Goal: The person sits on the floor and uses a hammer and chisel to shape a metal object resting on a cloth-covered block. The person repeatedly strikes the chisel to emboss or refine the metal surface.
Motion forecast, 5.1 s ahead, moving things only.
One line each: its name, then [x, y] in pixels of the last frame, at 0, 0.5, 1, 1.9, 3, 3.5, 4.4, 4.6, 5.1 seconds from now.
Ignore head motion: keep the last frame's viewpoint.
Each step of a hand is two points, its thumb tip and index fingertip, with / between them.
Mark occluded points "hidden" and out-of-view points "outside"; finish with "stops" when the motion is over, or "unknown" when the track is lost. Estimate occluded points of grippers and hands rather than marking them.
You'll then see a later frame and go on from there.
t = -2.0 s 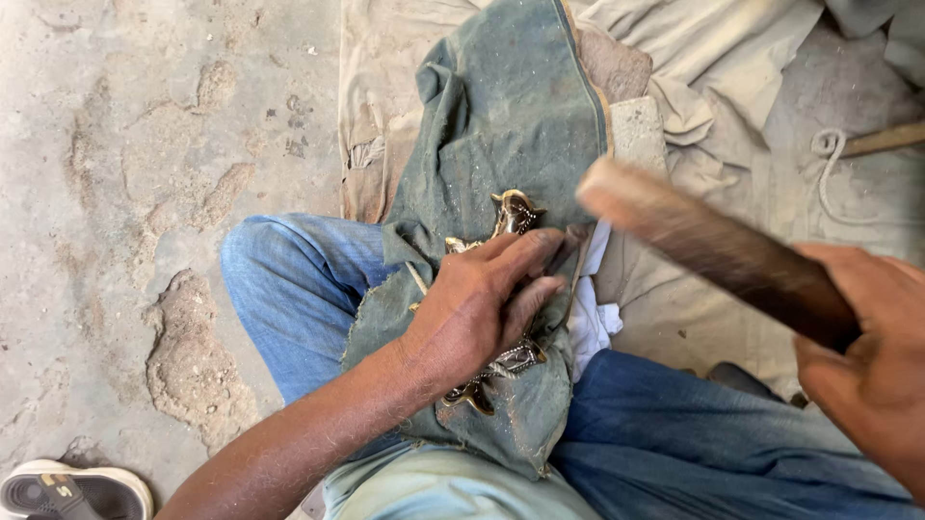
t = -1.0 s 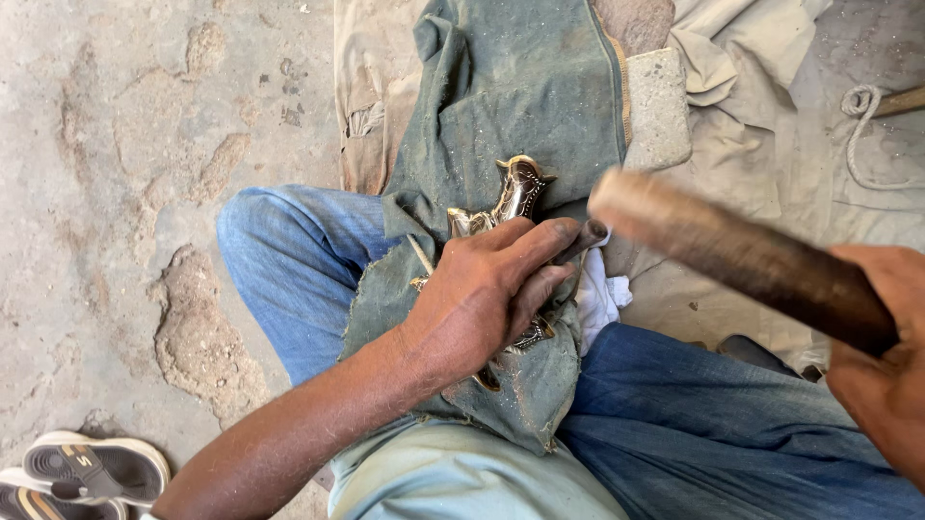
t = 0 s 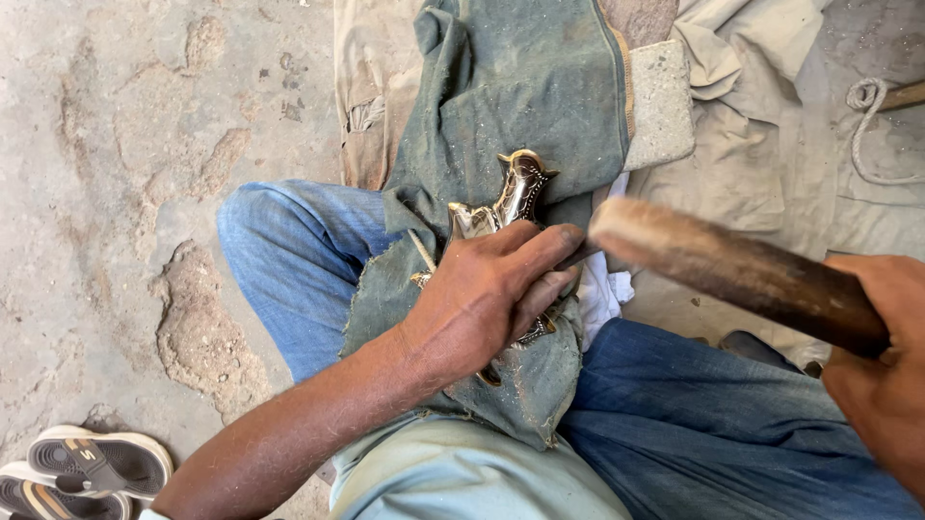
flat wooden mallet stick: [744, 277] [781, 264] [833, 259] [723, 295] hidden [836, 318] [802, 378] [843, 414] [771, 376]
small dark metal chisel: [578, 253] [584, 243] [583, 251] [575, 274] outside [611, 193] [674, 288] stops
left hand: [570, 280]/[577, 244] [568, 282]/[573, 240] [561, 284]/[573, 246] [564, 296]/[571, 267] outside [598, 250]/[608, 195] [641, 305]/[729, 264] [641, 304]/[736, 262] [638, 302]/[725, 266]
right hand: [828, 327]/[812, 270] [805, 341]/[834, 281] [783, 319]/[814, 281] [779, 325]/[798, 304] [732, 241]/[753, 208] [761, 385]/[790, 325] [692, 438]/[738, 405] [699, 443]/[741, 420] [719, 444]/[764, 421]

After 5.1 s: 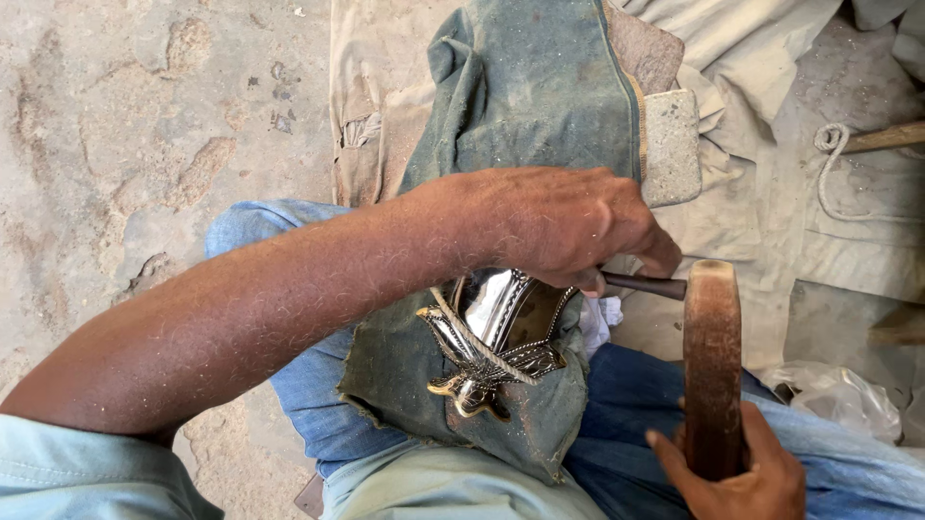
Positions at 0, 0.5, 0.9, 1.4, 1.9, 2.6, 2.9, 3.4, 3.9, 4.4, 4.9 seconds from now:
flat wooden mallet stick: [713, 376] [802, 382] [791, 362] [812, 343] [733, 328] [841, 346] [832, 373] [731, 300] [736, 293] [818, 327] [715, 306]
small dark metal chisel: [633, 283] [630, 279] [619, 272] [609, 257] [603, 256] [590, 239] [588, 237] [576, 242] [572, 247] stops
left hand: [601, 302]/[678, 269] [602, 294]/[675, 265] [595, 285]/[660, 253] [591, 280]/[648, 238] [586, 278]/[637, 229] [578, 275]/[621, 215] [570, 272]/[609, 215] [562, 272]/[595, 219] [561, 270]/[588, 222] [555, 275]/[583, 223] [550, 274]/[573, 225]
right hand: [667, 440]/[707, 417] [680, 424]/[714, 409] [687, 411]/[725, 391] [716, 402]/[739, 389] [711, 395]/[743, 366] [733, 375]/[751, 369] [733, 378]/[757, 373] [705, 366]/[738, 350] [710, 360]/[731, 354] [760, 344]/[747, 342] [723, 365]/[744, 348]

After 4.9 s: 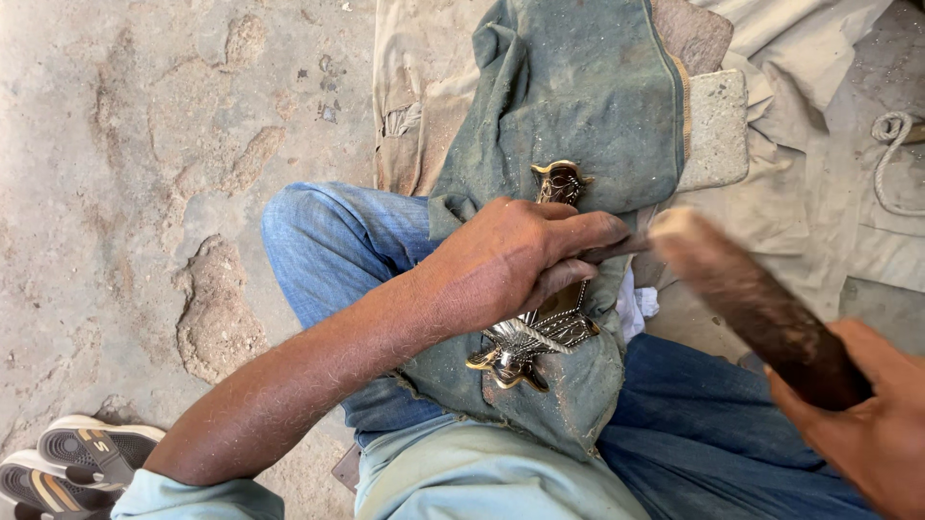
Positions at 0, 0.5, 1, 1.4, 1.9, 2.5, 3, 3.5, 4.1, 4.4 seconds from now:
flat wooden mallet stick: [763, 311] [839, 281] [885, 297] [878, 304] [756, 318] [803, 322] [765, 310] [876, 319] [795, 305] [768, 329]
small dark metal chisel: [610, 250] [602, 246] [603, 250] [597, 251] [594, 262] [600, 267] [596, 261] [592, 263] [588, 280] [586, 279]
left hand: [593, 275]/[620, 226] [595, 278]/[623, 229] [592, 282]/[614, 232] [589, 283]/[609, 233] [585, 285]/[609, 235] [582, 292]/[607, 244] [580, 294]/[603, 244] [580, 298]/[599, 250] [577, 305]/[597, 260] [575, 306]/[592, 262]
right hand: [767, 373]/[792, 356] [769, 378]/[797, 361] [773, 374]/[797, 364] [768, 373]/[787, 377] [783, 398]/[782, 385] [770, 379]/[793, 386] [779, 380]/[801, 376] [780, 384]/[796, 358] [770, 382]/[790, 367] [768, 375]/[787, 360]

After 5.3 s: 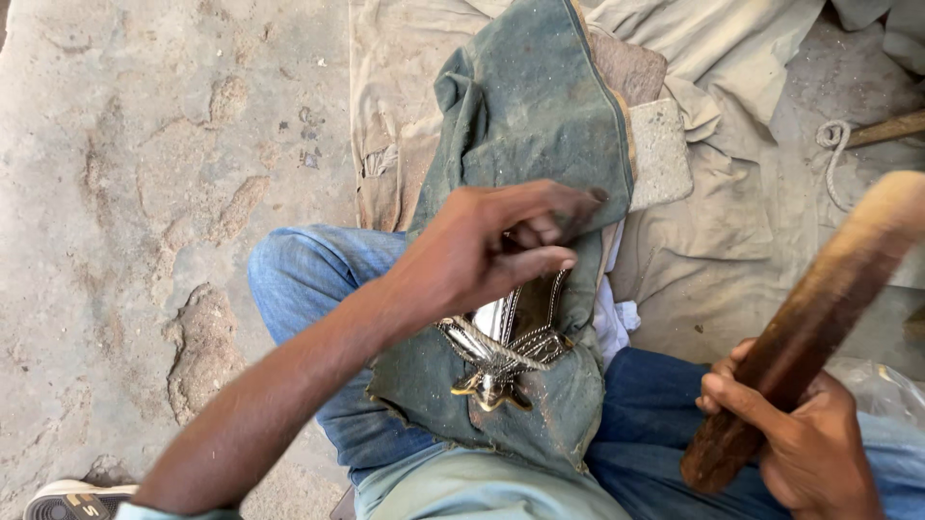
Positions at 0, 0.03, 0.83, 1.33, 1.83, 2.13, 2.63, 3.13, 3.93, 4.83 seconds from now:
flat wooden mallet stick: [809, 325] [802, 332] [896, 357] [885, 245] [886, 321] [835, 247] [863, 285] [783, 251] [729, 275] [743, 269]
small dark metal chisel: [575, 221] [586, 224] [611, 239] [608, 236] [612, 244] [610, 236] [605, 231] [604, 233] [598, 230] [591, 225]
left hand: [566, 264]/[580, 208] [576, 262]/[595, 208] [596, 277]/[627, 217] [592, 275]/[627, 210] [585, 276]/[630, 217] [588, 265]/[632, 203] [583, 261]/[623, 201] [586, 261]/[627, 197] [580, 257]/[620, 198] [574, 250]/[603, 199]
right hand: [718, 381]/[736, 350] [720, 385]/[738, 348] [823, 382]/[833, 332] [841, 368]/[840, 342] [828, 368]/[849, 333] [790, 350]/[812, 318] [783, 335]/[802, 285] [771, 351]/[790, 312] [765, 346]/[780, 321] [799, 348]/[819, 312]

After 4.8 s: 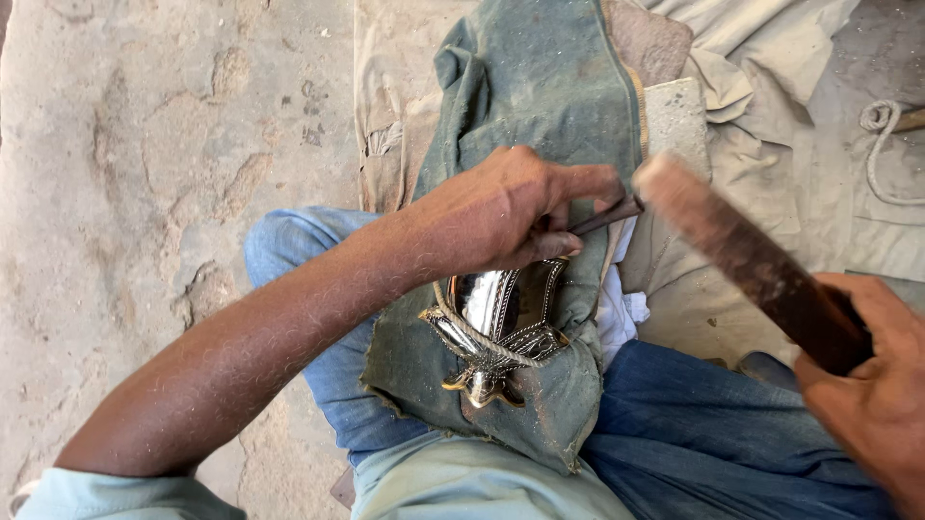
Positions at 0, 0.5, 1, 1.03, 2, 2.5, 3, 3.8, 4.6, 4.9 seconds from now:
flat wooden mallet stick: [754, 264] [839, 209] [759, 227] [783, 207] [766, 332] [698, 346] [663, 279] outside outside [804, 155]
small dark metal chisel: [597, 221] [590, 188] [597, 202] [598, 200] [446, 135] [505, 143] [565, 137] [530, 116] [546, 145] [563, 149]
shiny embossed metal ornament: [503, 299] [503, 299] [503, 299] [503, 299] [503, 299] [507, 294] [499, 272] [491, 280] stops
left hand: [578, 247]/[610, 194] [582, 225]/[602, 156] [582, 234]/[614, 171] [582, 234]/[614, 169] [455, 171]/[452, 107] [493, 189]/[508, 133] [543, 170]/[558, 116] [536, 161]/[539, 92] [542, 179]/[549, 135] [550, 176]/[565, 118]
right hand: [809, 347]/[833, 311] [800, 327]/[834, 294] [792, 310]/[812, 260] [787, 306]/[809, 259] [613, 409]/[660, 356] [598, 364]/[631, 347] [576, 328]/[610, 303] [784, 369]/[834, 307] outside outside

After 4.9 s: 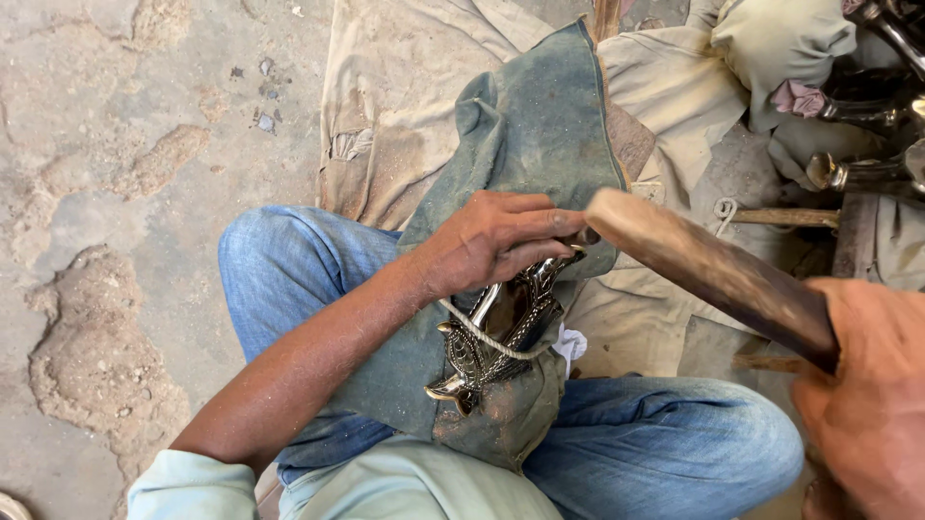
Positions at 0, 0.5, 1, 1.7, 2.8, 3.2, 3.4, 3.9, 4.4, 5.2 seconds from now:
flat wooden mallet stick: [723, 277] [805, 266] [710, 286] [821, 237] [675, 315] [675, 315] [675, 315] [675, 315] [675, 315] hidden
small dark metal chisel: [581, 237] [582, 241] [580, 250] [578, 237] [293, 181] [307, 192] [310, 199] [331, 201] [349, 206] [341, 201]
white rag: [571, 345] [571, 345] [571, 345] [571, 345] [571, 345] [546, 313] [540, 320] [540, 320] [547, 320] [560, 325]
left hand: [565, 254]/[589, 216] [570, 260]/[591, 223] [569, 265]/[594, 228] [566, 263]/[586, 216] [314, 194]/[298, 171] [324, 209]/[309, 189] [328, 211]/[313, 191] [351, 214]/[337, 192] [364, 219]/[353, 197] [357, 217]/[344, 196]
right hand: [814, 353]/[813, 307] [799, 358]/[800, 303] [780, 340]/[795, 295] [775, 336]/[802, 281] [561, 254]/[574, 235] [594, 255]/[593, 265] [605, 273]/[636, 258] [564, 242]/[567, 234] [545, 285]/[536, 288] [591, 247]/[595, 237]

